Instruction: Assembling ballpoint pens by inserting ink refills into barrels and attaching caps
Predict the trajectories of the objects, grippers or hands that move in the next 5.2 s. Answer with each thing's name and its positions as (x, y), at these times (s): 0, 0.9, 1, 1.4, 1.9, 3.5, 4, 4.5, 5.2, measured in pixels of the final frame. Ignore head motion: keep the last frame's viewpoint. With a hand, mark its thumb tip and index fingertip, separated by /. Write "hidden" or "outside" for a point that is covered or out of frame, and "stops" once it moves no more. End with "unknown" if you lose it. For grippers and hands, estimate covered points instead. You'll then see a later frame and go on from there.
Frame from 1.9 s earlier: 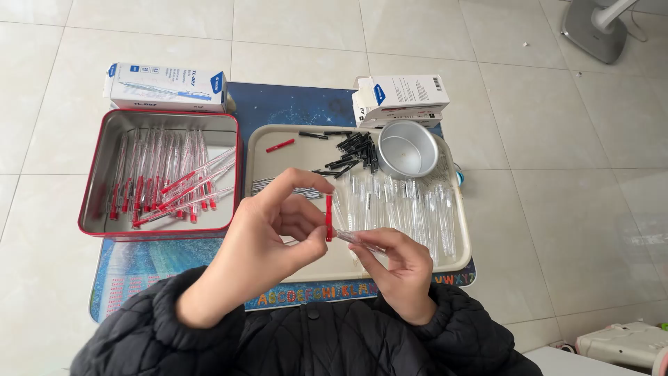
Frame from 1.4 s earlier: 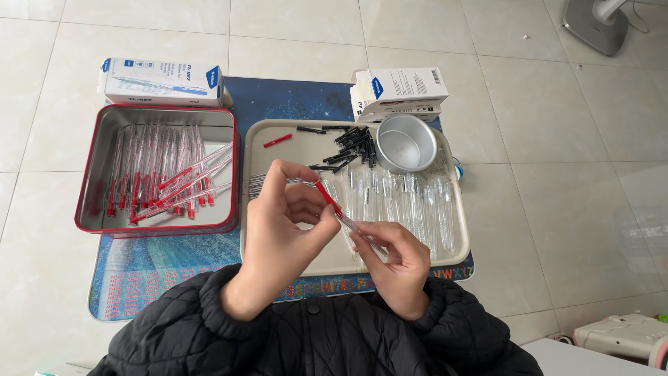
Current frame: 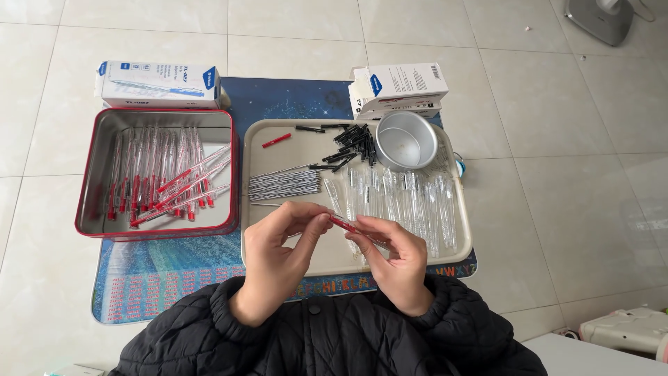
clear pen barrel: (360, 232) (359, 229) (360, 230) (224, 176) (179, 170) hidden hidden hidden hidden
red pen cap with clip: (340, 222) (339, 221) (339, 222) (184, 196) (151, 188) hidden hidden hidden hidden
left hand: (325, 217)/(325, 216) (326, 221)/(326, 215) (327, 220)/(327, 215) (199, 185)/(185, 185) (144, 185)/(138, 188) unknown
right hand: (352, 238)/(359, 220) (353, 235)/(355, 226) (349, 236)/(354, 221) (393, 221)/(407, 196) (489, 200)/(495, 189) (414, 236)/(416, 228) (461, 178)/(463, 173) (449, 156)/(440, 148) (435, 155)/(437, 155)

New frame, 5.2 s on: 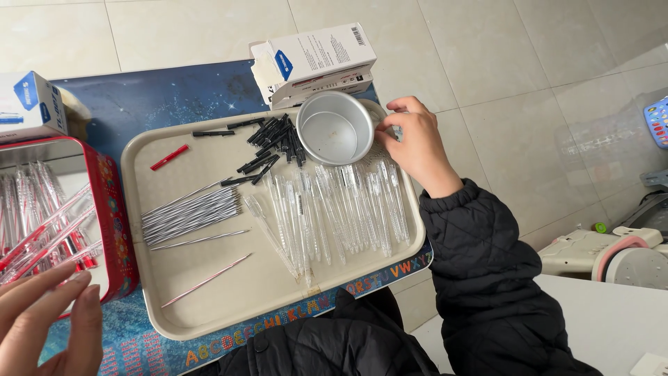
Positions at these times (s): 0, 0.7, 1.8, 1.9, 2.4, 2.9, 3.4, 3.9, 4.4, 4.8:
small metal spring: hidden hidden (383, 122) (385, 124) (375, 245) (358, 279) (362, 291) (362, 289) hidden hidden
left hand: (88, 284)/(86, 278) (92, 286)/(92, 278) (88, 292)/(88, 284) (92, 291)/(90, 285) (356, 342)/(342, 303) (332, 307)/(348, 287) (346, 311)/(343, 306) (350, 319)/(350, 312) (316, 275)/(324, 265) (237, 274)/(237, 271)
right hand: (378, 134)/(380, 133) (377, 136)/(376, 138) (381, 123)/(378, 115) (386, 121)/(381, 111) (378, 235)/(368, 221) (358, 264)/(347, 253) (365, 280)/(364, 272) (366, 286)/(364, 275) (326, 274)/(318, 252) (345, 282)/(344, 273)

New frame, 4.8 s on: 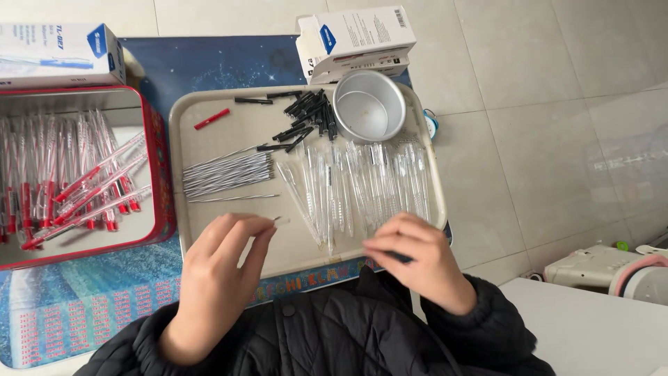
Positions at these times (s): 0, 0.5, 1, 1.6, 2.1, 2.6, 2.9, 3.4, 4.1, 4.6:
beige plastic tray: (307, 174) (307, 174) (307, 174) (307, 174) (307, 174) (307, 174) (307, 174) (307, 174) (307, 174) (315, 163)
left hand: (267, 229)/(267, 227) (287, 254)/(287, 254) (293, 250)/(293, 252) (293, 256)/(291, 258) (286, 252)/(291, 251) (323, 297)/(320, 291) (333, 284)/(327, 281) (334, 261)/(328, 262) (182, 267)/(182, 271) (188, 260)/(196, 263)
right hand: (365, 253)/(366, 244) (362, 245)/(356, 242) (362, 238)/(358, 233) (385, 234)/(388, 228) (391, 230)/(392, 229) (384, 230)/(385, 227) (392, 228)/(391, 228) (401, 224)/(401, 229) (394, 232)/(400, 224) (432, 158)/(441, 181)

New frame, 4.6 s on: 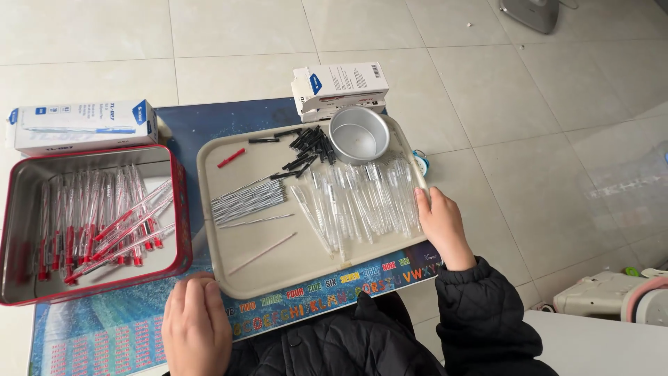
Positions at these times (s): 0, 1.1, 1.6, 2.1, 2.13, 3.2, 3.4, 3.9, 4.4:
red pen cap with clip: (231, 158) (367, 70) (382, 78) (298, 154) (292, 156) (215, 172) stops
beige plastic tray: (316, 201) (467, 152) (484, 160) (385, 212) (378, 214) (307, 219) stops
red ink refill: (262, 254) (401, 193) (412, 203) (330, 266) (323, 268) hidden hidden hidden (243, 272)
left hand: (209, 286)/(215, 290) (230, 234)/(237, 228) (302, 196)/(280, 194) (249, 204)/(233, 218) (243, 207)/(228, 221) (391, 180)/(388, 177) (387, 166)/(387, 165) (399, 169)/(398, 178) (316, 308)/(299, 259)
right hand: (419, 192)/(429, 211) (604, 188)/(583, 198) (623, 195)/(599, 198) (506, 220)/(498, 218) (500, 219)/(491, 218) (417, 210)/(431, 228) (424, 212)/(434, 226) (397, 227)/(398, 217) (314, 289)/(310, 288)

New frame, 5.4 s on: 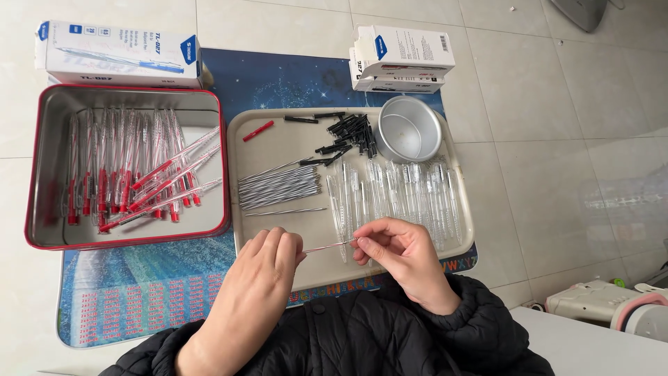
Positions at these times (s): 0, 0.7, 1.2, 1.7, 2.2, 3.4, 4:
red pen cap with clip: (258, 131) (258, 131) (258, 131) (258, 131) (258, 131) (267, 124) (365, 198)
small metal spring: (350, 241) (313, 252) (293, 242) (316, 231) (330, 234) hidden hidden
red ink refill: (316, 248) (286, 256) (263, 251) (291, 235) (306, 236) hidden hidden
clear pen barrel: hidden (345, 208) (356, 232) (369, 243) (378, 241) (446, 229) (415, 241)
left hand: (300, 254)/(296, 261) (278, 262)/(278, 258) (258, 255)/(258, 250) (263, 241)/(282, 233) (272, 245)/(293, 235) (249, 129)/(249, 135) (380, 193)/(376, 186)
right hand: (360, 244)/(354, 239) (328, 217)/(342, 220) (353, 234)/(357, 234) (362, 248)/(363, 235) (369, 246)/(371, 234) (431, 239)/(440, 228) (405, 249)/(410, 236)

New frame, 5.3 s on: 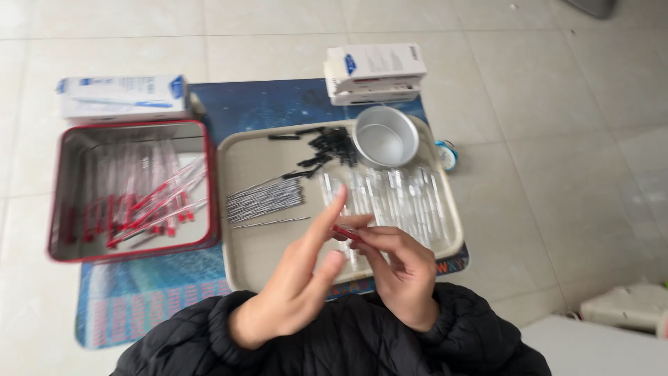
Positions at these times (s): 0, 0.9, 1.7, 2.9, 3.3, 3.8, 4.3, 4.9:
red pen cap with clip: (348, 234) (115, 220) hidden hidden hidden hidden hidden hidden
clear pen barrel: (371, 244) (117, 185) hidden hidden hidden hidden hidden hidden
white cardboard pen box: (379, 62) (379, 62) (370, 63) (372, 212) (362, 213) stops
bunch of red-capped clear pens: hidden hidden (109, 175) (323, 287) (330, 243) (322, 245) (321, 249) hidden
bunch of red-capped clear pens: hidden hidden hidden (108, 211) (134, 198) (134, 195) (285, 288) (317, 262)
left hand: (337, 256)/(342, 192) (147, 219)/(115, 191) (106, 191)/(100, 189) (349, 295)/(327, 257) (145, 226)/(134, 237) (144, 223)/(131, 239) (323, 309)/(336, 274) (159, 197)/(155, 198)
right hand: (360, 245)/(359, 235) (353, 245)/(347, 226) (374, 91)/(354, 52) (382, 258)/(395, 260) (340, 227)/(373, 254) (342, 243)/(367, 257) (368, 253)/(375, 263) (341, 226)/(376, 257)

